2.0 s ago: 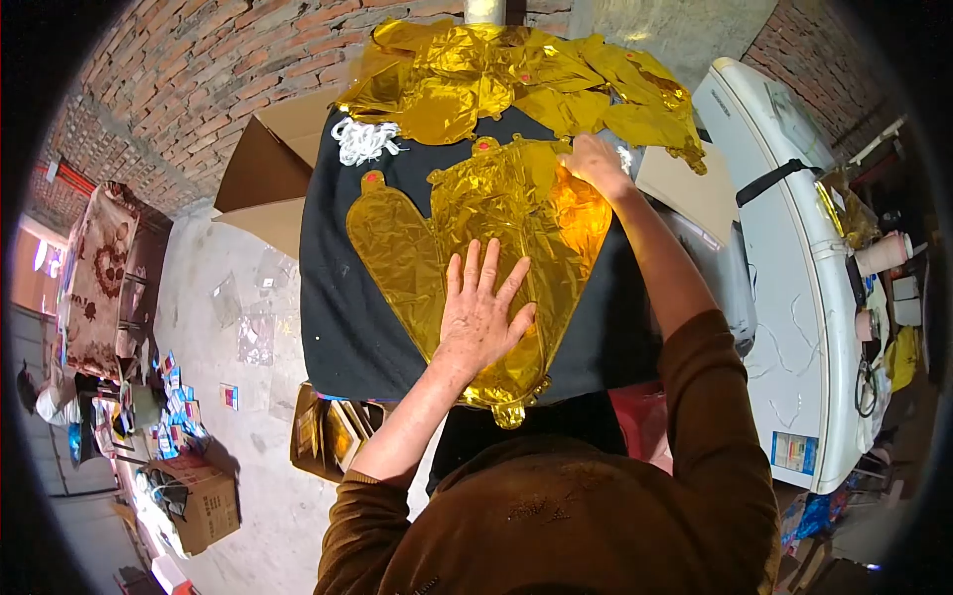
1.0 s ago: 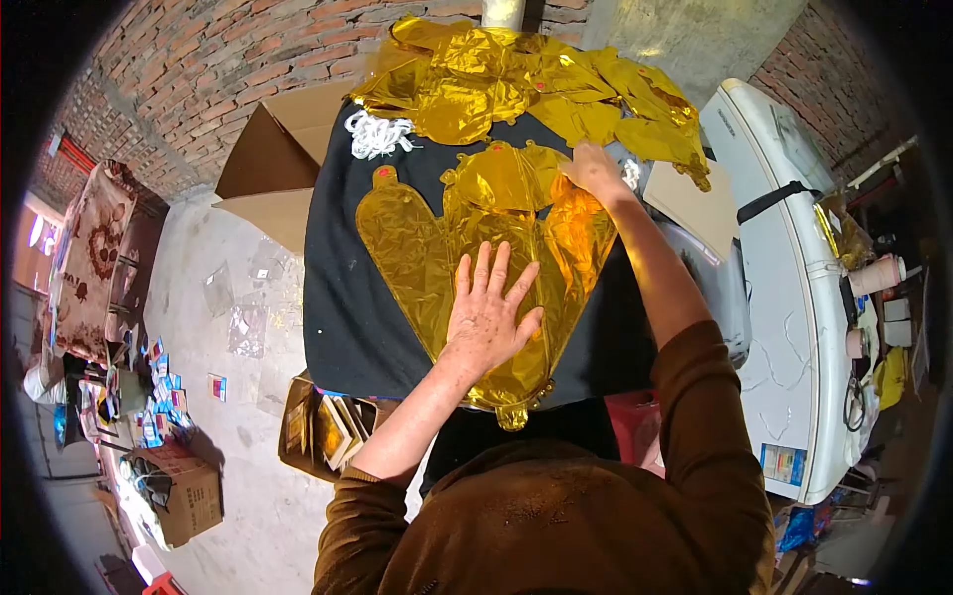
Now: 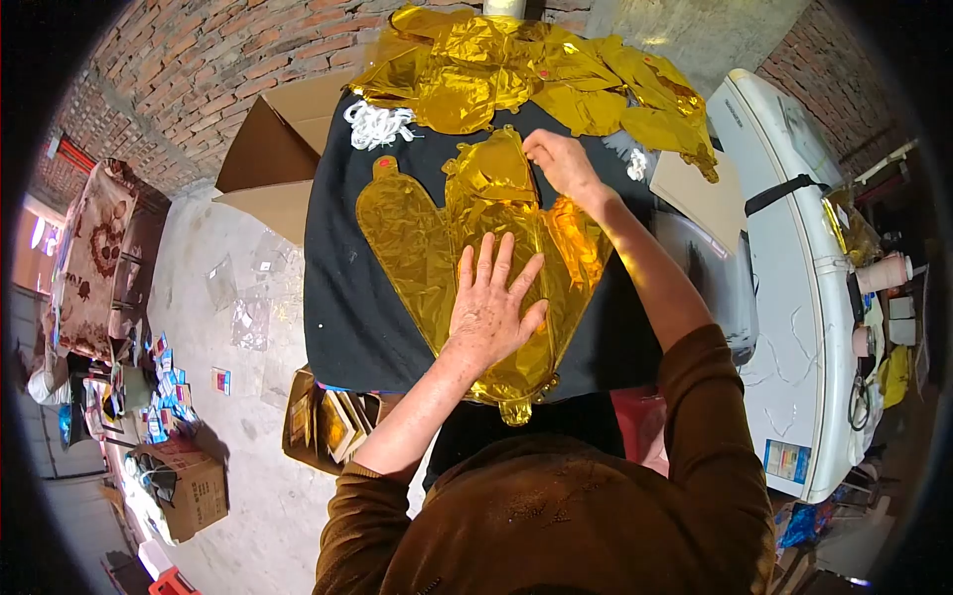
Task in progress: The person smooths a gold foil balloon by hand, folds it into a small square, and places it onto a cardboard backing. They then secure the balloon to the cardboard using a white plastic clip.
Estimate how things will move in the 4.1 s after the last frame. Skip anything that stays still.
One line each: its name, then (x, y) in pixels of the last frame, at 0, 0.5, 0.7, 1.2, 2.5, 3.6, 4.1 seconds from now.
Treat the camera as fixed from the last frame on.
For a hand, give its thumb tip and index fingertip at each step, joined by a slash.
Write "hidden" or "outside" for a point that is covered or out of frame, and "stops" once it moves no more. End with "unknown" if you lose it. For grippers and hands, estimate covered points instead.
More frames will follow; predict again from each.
right hand: (526, 148)/(528, 144) (519, 176)/(512, 169) (518, 184)/(509, 174) (513, 186)/(507, 173) (521, 184)/(509, 177) (537, 207)/(534, 202) (540, 219)/(537, 212)

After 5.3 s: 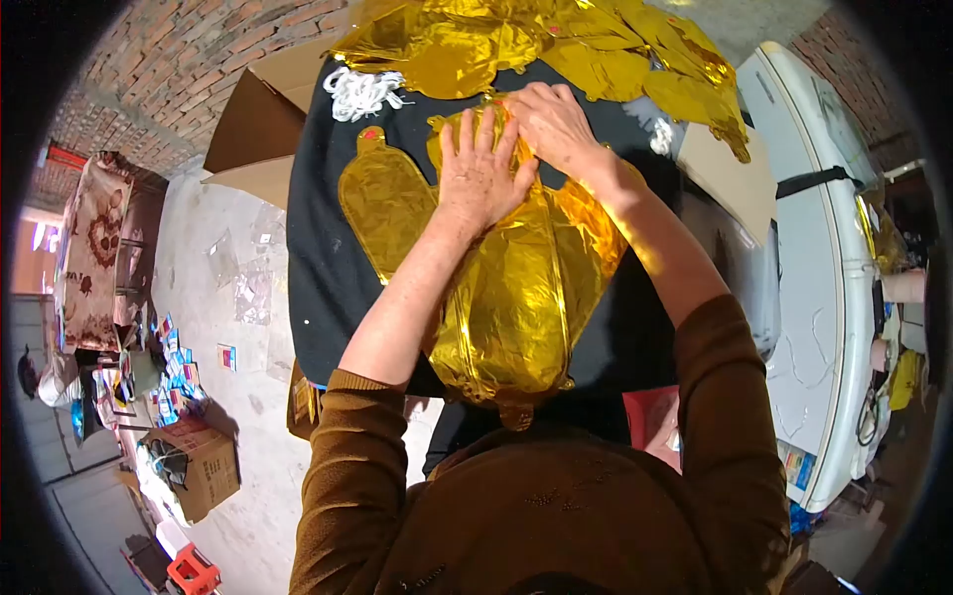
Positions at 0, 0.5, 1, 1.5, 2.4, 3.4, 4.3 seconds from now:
left hand: (533, 164)/(510, 117) (533, 162)/(512, 114) (538, 163)/(515, 112) (515, 181)/(511, 125) (537, 166)/(512, 117) (508, 151)/(516, 116) (528, 230)/(537, 190)
right hand: (520, 121)/(510, 106) (598, 167)/(602, 152) (617, 158)/(629, 156) (594, 143)/(587, 133) (552, 271)/(539, 234) (505, 296)/(517, 241) (500, 295)/(517, 240)

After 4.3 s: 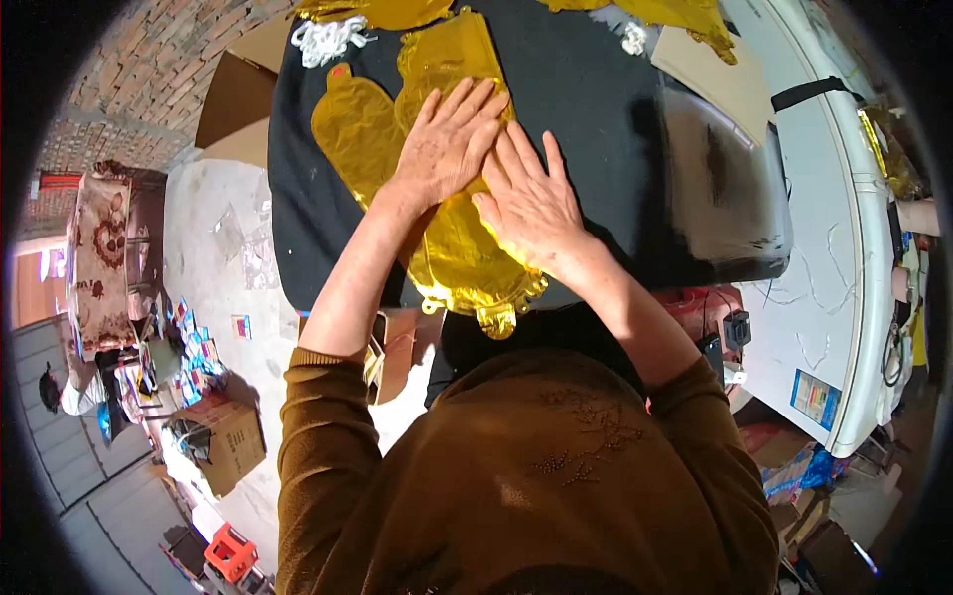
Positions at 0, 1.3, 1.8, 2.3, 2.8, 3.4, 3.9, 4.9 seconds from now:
left hand: (493, 128)/(502, 92) (501, 136)/(498, 91) (503, 137)/(498, 88) (436, 126)/(408, 77) (377, 195)/(340, 192) (407, 180)/(377, 154) (434, 182)/(416, 146) (435, 153)/(438, 118)
right hand: (474, 197)/(485, 141) (529, 210)/(522, 180) (510, 204)/(500, 191) (502, 192)/(480, 166) (492, 190)/(481, 176) (490, 191)/(480, 173) (493, 192)/(470, 163) (495, 190)/(465, 159)

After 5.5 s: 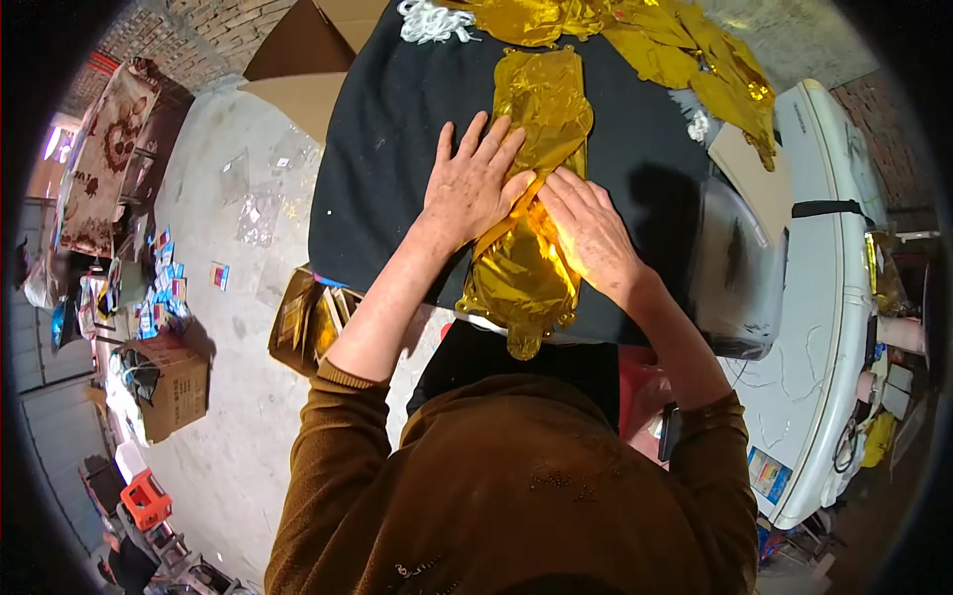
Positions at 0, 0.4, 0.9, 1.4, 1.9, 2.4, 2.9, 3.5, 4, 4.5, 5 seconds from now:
left hand: (529, 175)/(519, 129) (533, 179)/(519, 129) (535, 179)/(518, 127) (548, 189)/(539, 137) (553, 217)/(541, 160) (530, 158)/(532, 115) (531, 205)/(537, 151) (482, 274)/(472, 264) (495, 292)/(487, 261) (556, 210)/(551, 153) (558, 216)/(553, 159)
right hand: (553, 219)/(541, 185) (561, 107)/(569, 120) (557, 81)/(568, 81) (557, 87)/(569, 84) (558, 88)/(564, 83) (555, 90)/(562, 83) (554, 90)/(564, 94) (556, 92)/(566, 91) (553, 83)/(565, 82) (559, 86)/(568, 83) (562, 85)/(573, 83)

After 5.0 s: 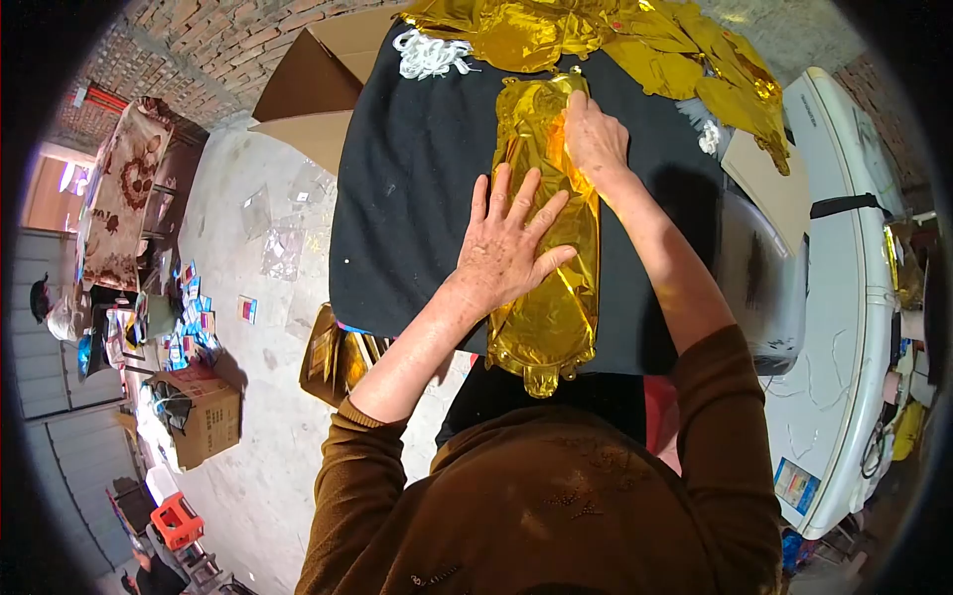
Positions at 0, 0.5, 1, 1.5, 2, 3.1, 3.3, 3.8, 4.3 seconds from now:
left hand: (572, 252)/(563, 193) (575, 226)/(560, 167) (576, 226)/(559, 160) (575, 226)/(562, 169) (578, 229)/(565, 168) (572, 225)/(558, 169) (561, 240)/(546, 180) (514, 323)/(514, 265) (594, 332)/(602, 273)
right hand: (566, 110)/(578, 107) (572, 109)/(581, 107) (597, 134)/(583, 105) (592, 140)/(574, 115) (587, 140)/(574, 110) (534, 153)/(515, 119) stops

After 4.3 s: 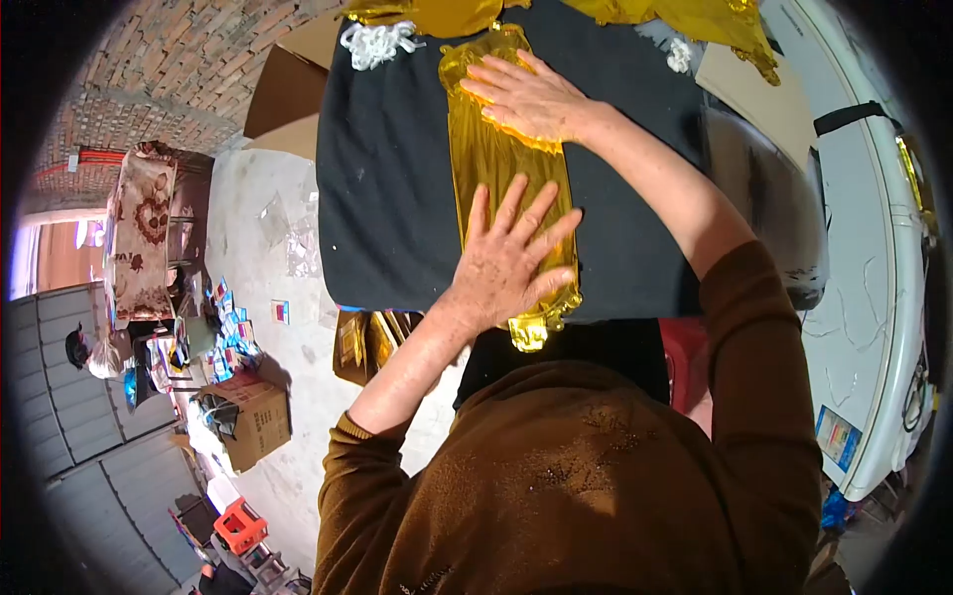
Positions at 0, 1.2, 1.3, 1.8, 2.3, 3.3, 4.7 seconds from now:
gold foil balloon: (511, 178) (474, 158) (474, 157) (477, 164) (497, 181) (510, 209) (520, 212)
left hand: (575, 276)/(576, 213) (503, 240)/(499, 178) (523, 220)/(509, 161) (534, 194)/(520, 149) (523, 240)/(520, 203) (529, 257)/(516, 216) (496, 172)/(468, 126)
right hand: (488, 109)/(467, 81) (538, 114)/(551, 77) (534, 110)/(546, 74) (513, 92)/(517, 81) (558, 145)/(574, 140) (554, 177)/(579, 182) (566, 190)/(582, 196)

